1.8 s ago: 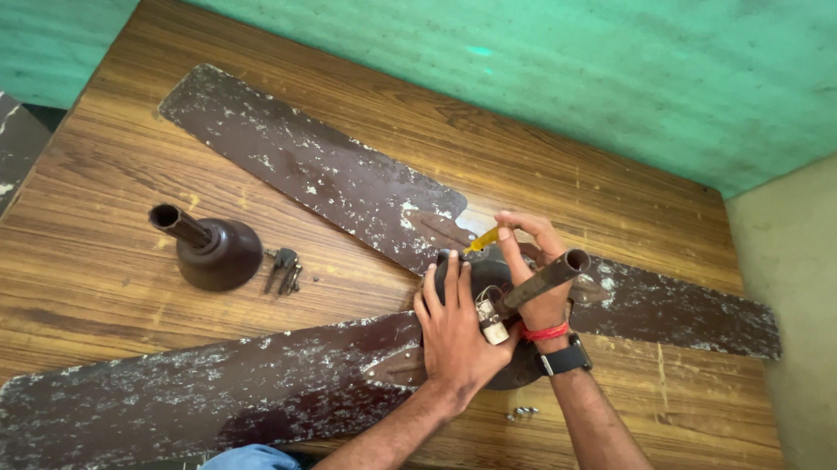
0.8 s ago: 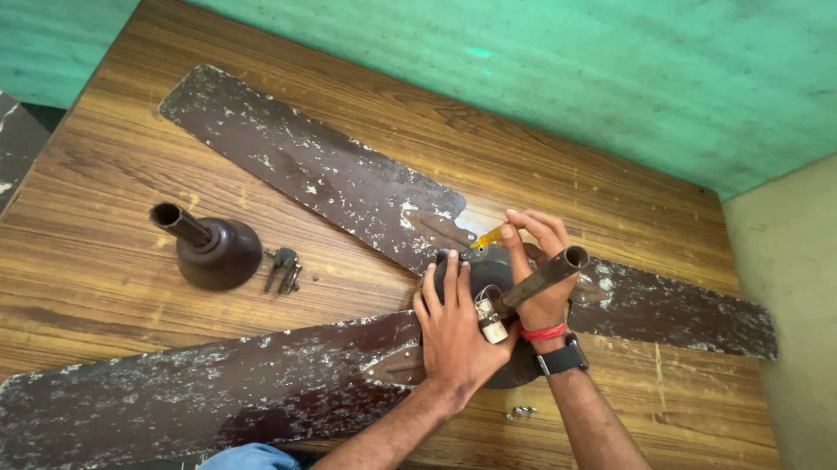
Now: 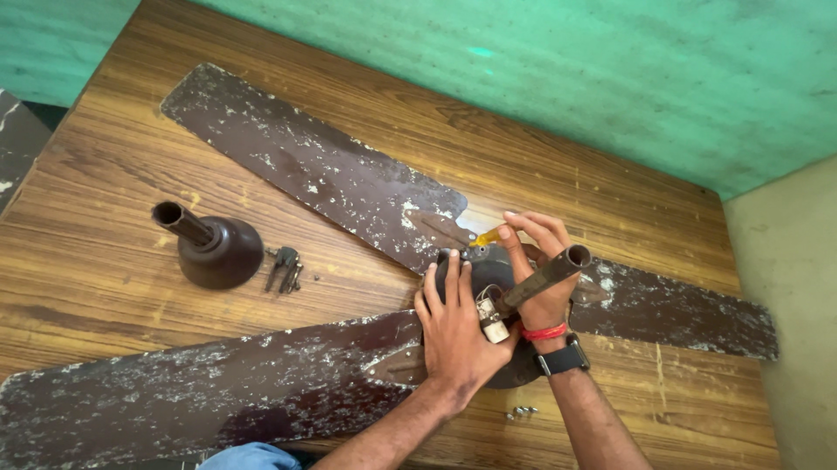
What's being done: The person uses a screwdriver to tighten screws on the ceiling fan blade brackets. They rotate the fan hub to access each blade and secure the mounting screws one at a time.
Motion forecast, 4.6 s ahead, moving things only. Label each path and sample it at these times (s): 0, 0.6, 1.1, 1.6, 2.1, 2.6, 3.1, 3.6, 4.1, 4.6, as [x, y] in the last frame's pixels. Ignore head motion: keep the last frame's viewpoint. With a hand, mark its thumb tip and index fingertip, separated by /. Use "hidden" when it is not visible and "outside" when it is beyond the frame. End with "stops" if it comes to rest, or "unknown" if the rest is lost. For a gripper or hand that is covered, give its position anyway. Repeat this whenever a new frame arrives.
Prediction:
small silver screw: hidden hidden hidden hidden hidden hidden [458, 252] [484, 306] [510, 360] [536, 415]
right hand: [503, 231]/[509, 216] [512, 225]/[514, 211] [480, 248]/[470, 237] [469, 255]/[461, 246] [473, 256]/[462, 248] [466, 254]/[457, 246] [462, 257]/[461, 245] [509, 253]/[507, 241] [555, 410]/[550, 388] [534, 421]/[531, 407]

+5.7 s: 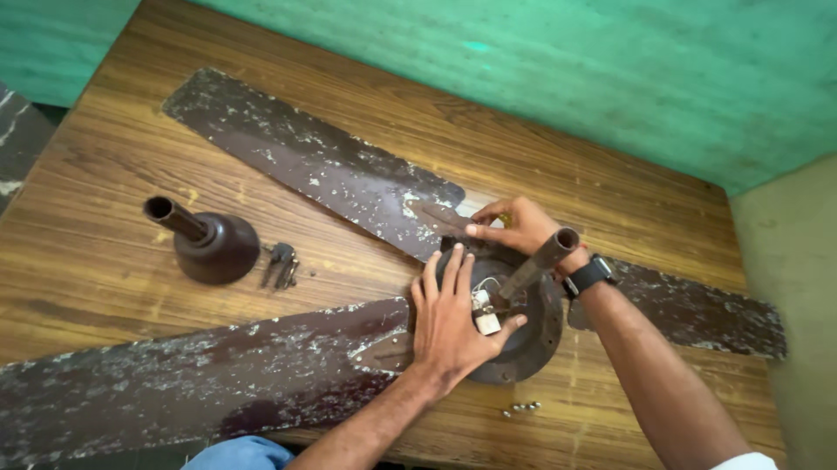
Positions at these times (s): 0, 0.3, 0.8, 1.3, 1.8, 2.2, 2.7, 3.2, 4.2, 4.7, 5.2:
yellow screwdriver: hidden hidden [615, 259] [563, 353] [559, 361] [556, 374] hidden hidden hidden hidden hidden
round fan motor with downrod: [497, 309] [497, 309] [497, 309] [506, 314] [510, 320] [507, 327] [509, 331] [512, 335] [540, 420] [538, 397] [528, 353]
chipped brown fan blade: [207, 383] [207, 383] [207, 383] [207, 383] [207, 383] [218, 400] [199, 392] [185, 399] [186, 422] stops
left hand: [521, 325]/[464, 254] [523, 327]/[470, 255] [525, 329]/[468, 253] [521, 348]/[467, 251] [471, 392]/[439, 248] [418, 381]/[412, 283] [398, 358]/[410, 298] [396, 360]/[407, 296] [581, 329]/[639, 292] [593, 300]/[604, 279] [559, 249]/[540, 211]
right hand: [471, 233]/[476, 222] [473, 217]/[479, 208] [591, 237]/[582, 226] [524, 355]/[544, 309] [523, 361]/[545, 314] [524, 362]/[547, 316] [524, 364]/[550, 320] [529, 366]/[549, 326] [551, 384]/[549, 363] [556, 397]/[556, 373] [556, 411]/[559, 376]

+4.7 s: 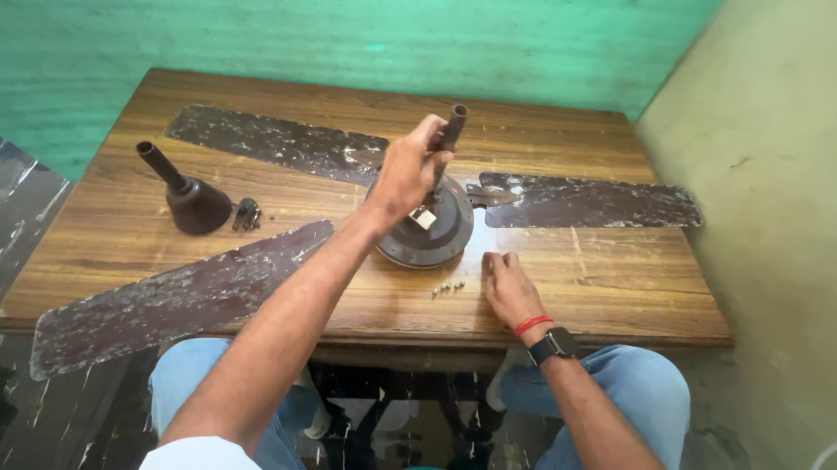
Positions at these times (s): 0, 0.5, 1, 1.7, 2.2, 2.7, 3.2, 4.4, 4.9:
round fan motor with downrod: [421, 217] [421, 205] [421, 201] [420, 192] [424, 192] [421, 189] stops
left hand: [450, 151]/[448, 131] [426, 131]/[400, 104] [424, 128]/[409, 104] [427, 113]/[416, 93] [450, 114]/[425, 86] [427, 117]/[412, 97] [420, 116]/[416, 76] [436, 117]/[419, 80] [454, 124]/[422, 109]

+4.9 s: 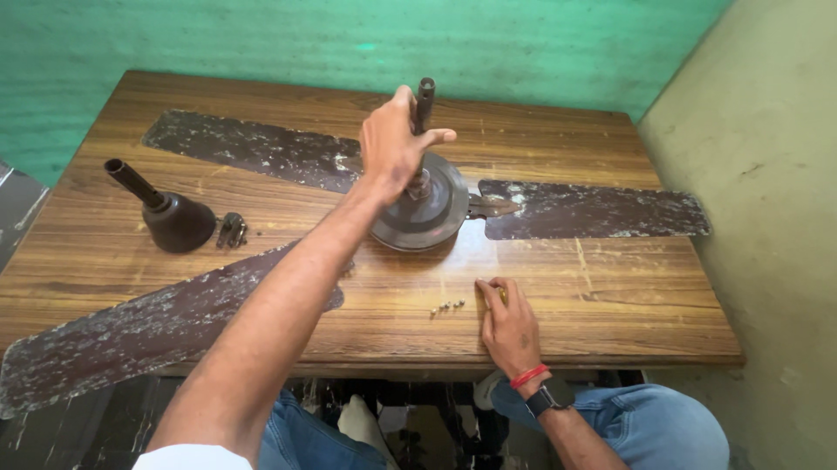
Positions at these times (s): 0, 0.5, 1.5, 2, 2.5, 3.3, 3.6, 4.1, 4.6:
round fan motor with downrod: [416, 201] [413, 203] [398, 217] [392, 216] [389, 216] [384, 217] stops
left hand: [450, 136]/[414, 121] [461, 146]/[444, 130] [441, 145]/[423, 156] [426, 144]/[401, 165] [412, 140]/[388, 154] [420, 151]/[399, 163] [416, 156]/[398, 171] [412, 191]/[393, 185] [428, 243]/[380, 185]
right hand: [491, 310]/[482, 280] [491, 311]/[482, 279] [492, 311]/[482, 281] [492, 311]/[483, 282] [493, 312]/[483, 281] [492, 311]/[482, 281] [493, 310]/[482, 280] [498, 306]/[485, 282] [505, 298]/[483, 274]

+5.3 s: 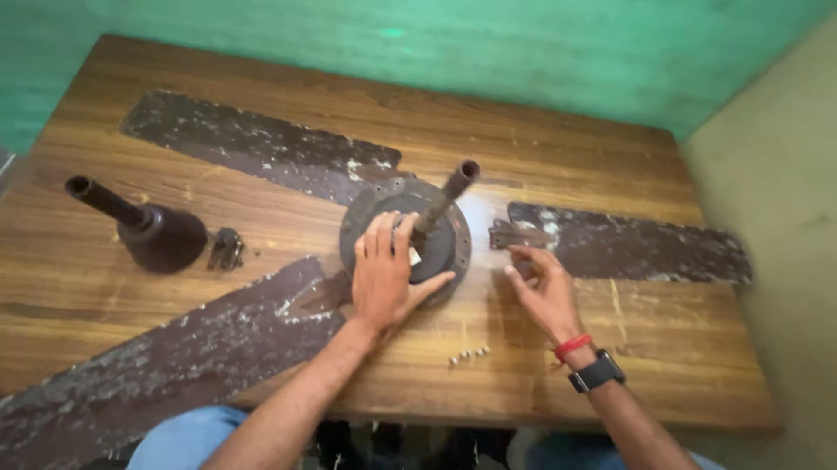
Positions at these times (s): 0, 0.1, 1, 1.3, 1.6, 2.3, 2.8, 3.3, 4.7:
round fan motor with downrod: [405, 243] [403, 236] [406, 226] [401, 222] stops
chipped brown fan blade: [624, 247] [624, 247] [603, 240] [585, 244] [585, 242] [588, 260] stops
left hand: [449, 276]/[409, 214] [447, 270]/[408, 209] [444, 269]/[413, 201] [443, 263]/[405, 196] stops
right hand: [507, 269]/[509, 245] [509, 264]/[514, 231] [494, 255]/[495, 224] [474, 257]/[477, 224] [471, 254]/[475, 222] stops

